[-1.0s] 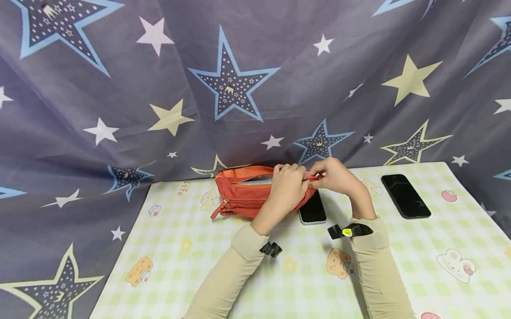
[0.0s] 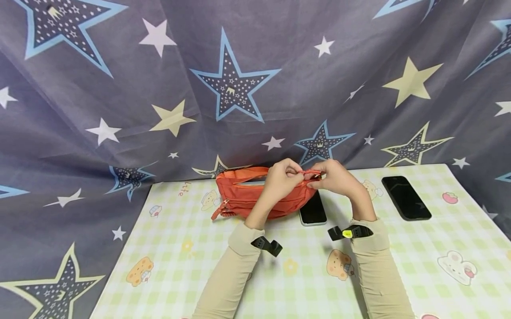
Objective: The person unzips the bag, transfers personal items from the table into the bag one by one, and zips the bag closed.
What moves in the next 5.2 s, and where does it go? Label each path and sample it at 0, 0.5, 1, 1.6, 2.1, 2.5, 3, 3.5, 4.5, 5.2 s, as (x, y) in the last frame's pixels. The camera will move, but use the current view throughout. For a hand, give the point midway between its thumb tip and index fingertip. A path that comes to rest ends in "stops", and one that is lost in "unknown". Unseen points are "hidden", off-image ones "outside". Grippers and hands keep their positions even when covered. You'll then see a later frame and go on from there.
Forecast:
left hand: (295, 173) (296, 172) (293, 168) (284, 167) (273, 171) (274, 173) (269, 176) (262, 176) (235, 174) (225, 173)
right hand: (301, 183) (299, 182) (293, 182) (294, 184) (294, 186) (291, 185) (291, 187) (292, 189) stops

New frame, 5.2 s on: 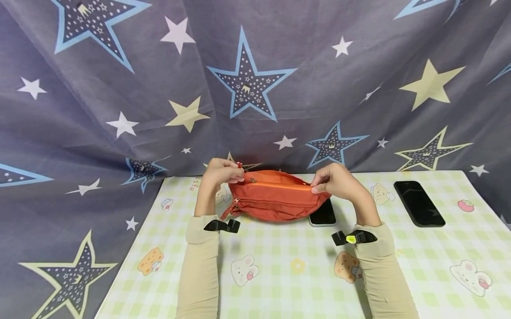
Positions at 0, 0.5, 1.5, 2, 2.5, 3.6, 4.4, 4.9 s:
orange-red waist bag: (278, 196) (278, 195) (279, 195) (278, 195) (279, 196) (275, 191) (269, 191) (269, 190)
left hand: (237, 170) (229, 170) (222, 171) (222, 175) (230, 181) (223, 175) stops
right hand: (304, 190) (305, 190) (306, 190) (305, 187) (305, 188) (308, 168) (297, 166) (296, 166)

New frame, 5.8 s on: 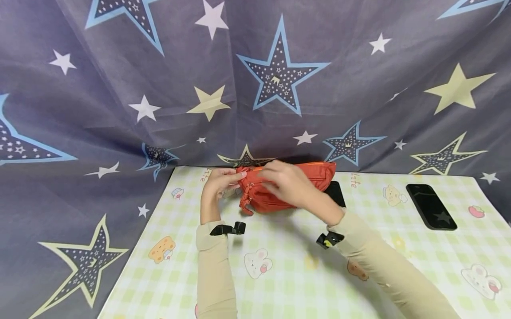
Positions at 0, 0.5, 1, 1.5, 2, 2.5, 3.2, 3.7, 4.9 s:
right hand: (255, 180) (238, 195) (240, 191) (247, 186) (250, 190) (259, 190) (276, 181) (287, 177) (313, 171)

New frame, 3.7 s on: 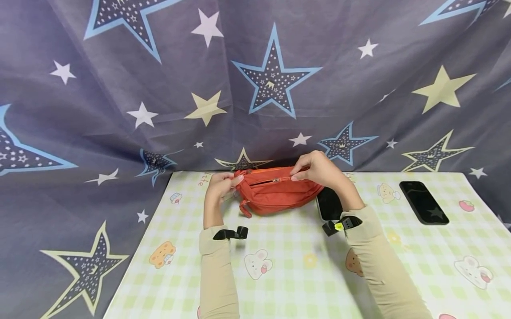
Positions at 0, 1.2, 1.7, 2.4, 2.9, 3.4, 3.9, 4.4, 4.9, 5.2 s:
right hand: (284, 177) (309, 171) (320, 170) (329, 170) (335, 171) (337, 173) (335, 174) (331, 176) (300, 167) (280, 172)

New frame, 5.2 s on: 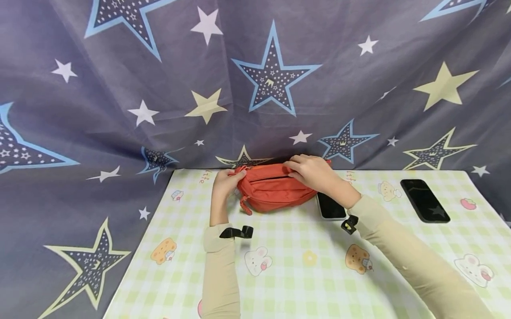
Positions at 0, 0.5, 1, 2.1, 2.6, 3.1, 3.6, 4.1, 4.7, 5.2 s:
orange-red waist bag: (282, 186) (282, 187) (282, 187) (284, 191) (282, 194) (281, 196) (272, 200) stops
left hand: (234, 175) (245, 162) (272, 183) (260, 159) (270, 162) (267, 163) (269, 165) (263, 168) (267, 170) (268, 171)
right hand: (280, 170) (279, 171) (279, 171) (285, 164) (294, 178) (292, 179) (285, 187) (295, 189) stops

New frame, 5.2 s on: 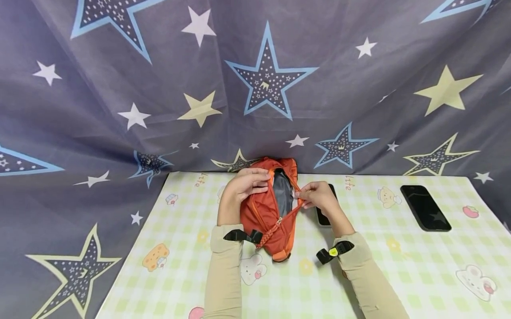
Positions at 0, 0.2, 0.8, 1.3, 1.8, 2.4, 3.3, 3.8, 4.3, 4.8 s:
right hand: (291, 193) (291, 194) (303, 185) (318, 176) (315, 182) (316, 191) (315, 188) stops

